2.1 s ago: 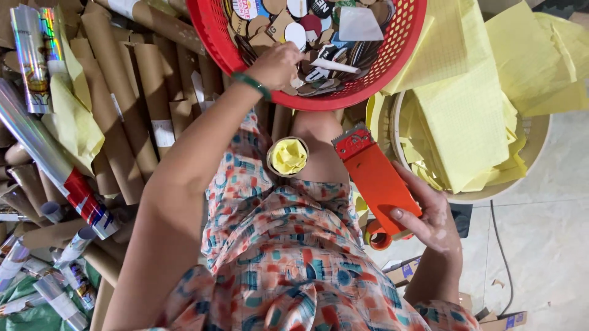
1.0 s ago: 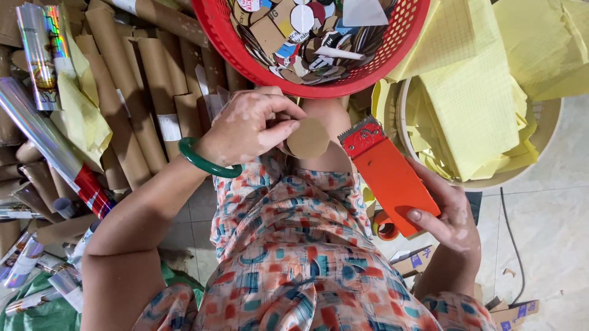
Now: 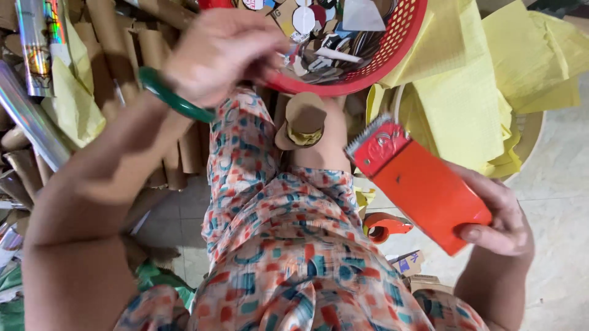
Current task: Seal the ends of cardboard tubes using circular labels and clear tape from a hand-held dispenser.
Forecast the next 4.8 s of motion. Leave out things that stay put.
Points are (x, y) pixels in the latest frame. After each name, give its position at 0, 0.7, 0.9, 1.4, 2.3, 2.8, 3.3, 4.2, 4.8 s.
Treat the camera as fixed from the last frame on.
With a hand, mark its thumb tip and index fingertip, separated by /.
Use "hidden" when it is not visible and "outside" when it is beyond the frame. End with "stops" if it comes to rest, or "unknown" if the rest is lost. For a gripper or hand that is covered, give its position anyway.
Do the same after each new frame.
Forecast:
orange tape dispenser: (421, 188) (422, 202) (415, 198) (385, 182) (391, 172) (401, 187) (394, 197) (377, 169) (378, 133)
cardboard tube with white label: (294, 133) (294, 133) (294, 133) (294, 133) (299, 133) (308, 136) (308, 136) (296, 139) (260, 107)
brown cardboard disc: (306, 113) (306, 113) (306, 113) (306, 113) (304, 130) (308, 136) (312, 141) (296, 135) (234, 98)
left hand: (276, 37)/(287, 42) (250, 73)/(254, 79) (252, 81)/(255, 87) (258, 114)/(261, 113) (308, 155)/(318, 101) (335, 111)/(351, 105) (260, 103)/(263, 103) (321, 140)/(290, 113) (267, 119)/(232, 85)
right hand: (471, 232)/(450, 167) (463, 236)/(438, 180) (451, 231)/(429, 177) (410, 210)/(395, 161) (399, 209)/(403, 145) (441, 237)/(427, 161) (426, 225)/(413, 176) (367, 217)/(358, 156) (400, 162)/(397, 114)

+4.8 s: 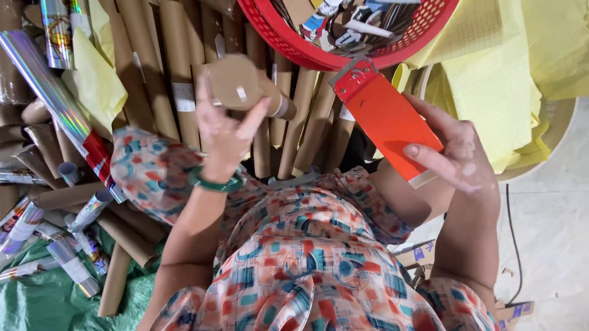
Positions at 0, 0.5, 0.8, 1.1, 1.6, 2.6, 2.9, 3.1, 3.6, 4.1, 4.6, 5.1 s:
orange tape dispenser: (387, 121) (417, 109) (413, 105) (411, 101) (421, 104) (433, 112) (431, 117) (450, 108) (464, 140) (468, 149) (463, 151) (440, 175)
cardboard tube with white label: (258, 92) (118, 49) outside stops
cardboard tube with white label: (261, 143) (261, 143) (261, 143) (238, 84) (243, 87) (187, 73) (238, 74) (240, 70) (307, 142) (313, 155) (313, 155) (292, 133)
white cardboard disc: outside outside outside outside outside outside outside outside outside outside outside (297, 159)
left hand: (267, 104)/(230, 67) (194, 65)/(133, 49) (260, 116)/(244, 91) (269, 120)/(250, 99) (266, 114)/(239, 100) (187, 44)/(192, 22) (248, 79)/(232, 47) (271, 88)/(251, 59) (296, 151)/(303, 112) (328, 70)/(336, 44) (347, 16)/outside (296, 191)/(307, 136)
right hand: (409, 154)/(409, 100) (442, 139)/(443, 90) (436, 134)/(438, 89) (434, 131)/(439, 86) (443, 130)/(451, 94) (456, 146)/(466, 104) (457, 152)/(461, 111) (482, 151)/(481, 120) (492, 188)/(498, 148) (494, 192)/(498, 150) (488, 197)/(504, 155) (462, 220)/(471, 164)

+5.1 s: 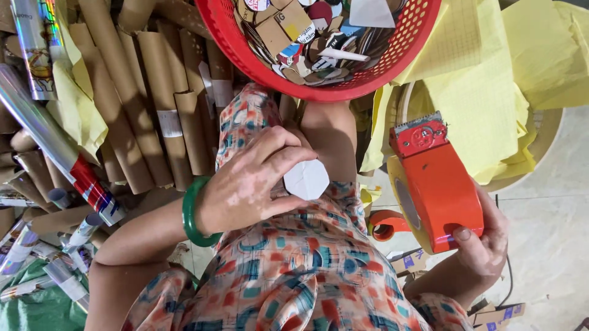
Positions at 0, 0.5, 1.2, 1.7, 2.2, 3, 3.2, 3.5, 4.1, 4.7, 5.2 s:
orange tape dispenser: (437, 188) (434, 214) (458, 259) (392, 202) (401, 179) (424, 214) (460, 216) (395, 177) (388, 171) (394, 171) (395, 169)
cardboard tube with white label: (294, 152) (299, 148) (299, 148) (299, 148) (306, 138) (296, 137) (296, 137) (296, 137) (297, 141) (294, 139) (272, 133)
white cardboard disc: (306, 179) (304, 173) (304, 173) (304, 173) (321, 142) (316, 145) (315, 146) (315, 146) (298, 137) (301, 141) (312, 170)
left hand: (301, 208)/(313, 156) (327, 209)/(327, 131) (221, 131)/(227, 129) (298, 137)/(304, 108) (327, 168)/(335, 117) (331, 137)/(343, 139) (241, 121)/(253, 120) (290, 118)/(295, 105) (327, 132)/(302, 108) (314, 153)/(301, 108) (308, 177)/(307, 131)
right hand: (461, 231)/(465, 178) (474, 275)/(466, 200) (518, 314)/(484, 229) (411, 236)/(405, 174) (405, 222)/(413, 155) (487, 272)/(459, 186) (519, 258)/(480, 186) (417, 205)/(406, 146) (367, 225)/(369, 168) (405, 203)/(413, 148) (406, 199)/(418, 149)

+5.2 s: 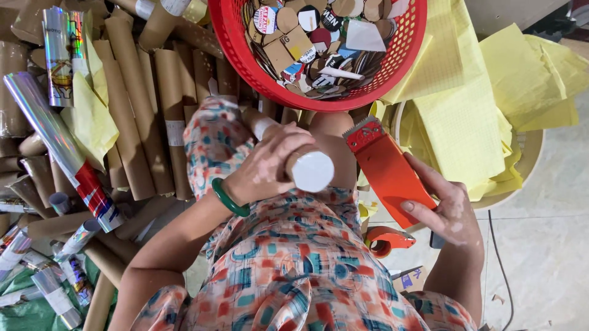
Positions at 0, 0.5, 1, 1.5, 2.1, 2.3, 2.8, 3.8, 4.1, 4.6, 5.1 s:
orange tape dispenser: (391, 177) (396, 176) (402, 175) (402, 177) (395, 181) (392, 185) (378, 170) (389, 184) (394, 181) (408, 204) (419, 215)
cardboard tube with white label: (276, 138) (147, 88) (288, 62) (259, 66) (286, 152) stops
left hand: (309, 183)/(308, 137) (293, 145)/(308, 113) (240, 98)/(266, 89) (261, 110)/(288, 102) (294, 57)/(316, 18) (281, 45)/(288, 38) (297, 42)/(299, 34) (302, 133)/(312, 121) (303, 131)/(314, 120) (314, 121)/(324, 90) (280, 118)/(291, 116)
right hand: (402, 205)/(412, 158) (407, 206)/(418, 158) (412, 203)/(423, 157) (412, 206)/(423, 159) (406, 213)/(414, 164) (409, 218)/(414, 167) (390, 200)/(397, 155) (414, 226)/(411, 167) (421, 226)/(419, 166) (450, 261)/(438, 183) (477, 263)/(439, 191)

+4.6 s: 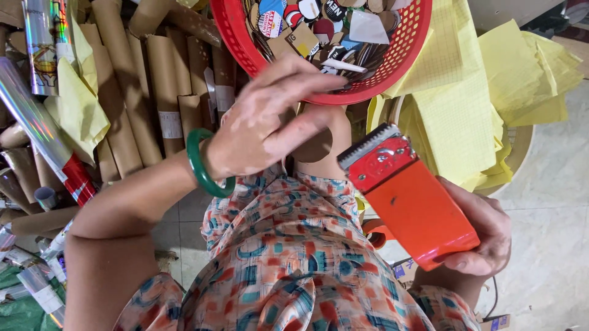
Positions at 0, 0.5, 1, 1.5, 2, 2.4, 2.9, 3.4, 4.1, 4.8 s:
orange tape dispenser: (412, 202) (423, 214) (389, 180) (415, 154) (449, 161) (428, 198) (433, 201) (390, 161) (392, 151) (385, 124)
cardboard tube with white label: (302, 152) (302, 152) (302, 152) (318, 144) (321, 138) (317, 139) (313, 141) (313, 141) (299, 118) (290, 112)
brown cardboard disc: (311, 143) (311, 143) (311, 143) (328, 138) (334, 134) (332, 138) (330, 143) (330, 143) (306, 111) (294, 102)
left hand: (324, 115)/(337, 83) (287, 111)/(298, 109) (288, 122)/(289, 102) (343, 149)/(326, 105) (320, 152)/(330, 105) (352, 119)/(367, 121) (257, 101)/(261, 106) (275, 110)/(280, 89) (327, 109)/(316, 88) (317, 113)/(282, 76)
right hand: (454, 260)/(443, 181) (481, 263)/(445, 190) (410, 207)/(397, 152) (385, 207)/(378, 154) (477, 206)/(475, 141) (480, 261)/(463, 173) (473, 231)/(451, 175) (412, 190)/(402, 137) (381, 211)/(384, 140) (379, 164)/(385, 105)

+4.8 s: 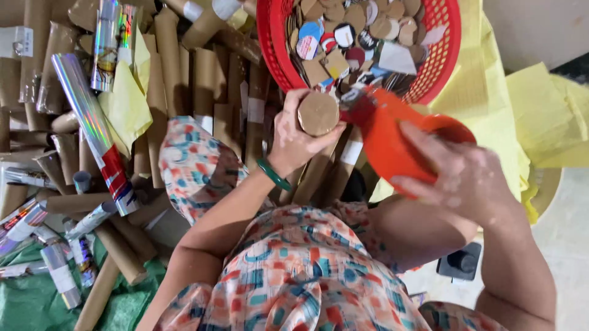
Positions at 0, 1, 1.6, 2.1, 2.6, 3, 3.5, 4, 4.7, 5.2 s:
orange tape dispenser: (405, 143) (431, 138) (411, 89) (367, 58) (355, 62) (347, 66) stops
red plastic basket: (359, 44) (363, 68) (350, 72) (366, 56) (354, 65) (351, 72) (345, 67) (335, 59) (340, 45) (337, 62)
cardboard tube with white label: (315, 121) hidden hidden hidden hidden outside stops
cardboard tube with white label: (349, 154) (349, 154) (349, 154) (349, 154) (349, 154) (349, 154) (349, 154) (349, 154) (363, 137) (382, 146)
left hand: (340, 125)/(311, 88) (326, 127)/(328, 102) (316, 111)/(334, 98) (309, 79)/(324, 67) (302, 87)/(316, 48) (303, 90)/(313, 62) (309, 89)/(318, 59) (313, 98)/(318, 70) (332, 110)/(351, 94) (357, 125)/(365, 107)
right hand: (396, 180)/(407, 123) (437, 160)/(453, 124) (391, 125)/(415, 76) (358, 93)/(361, 46) unknown

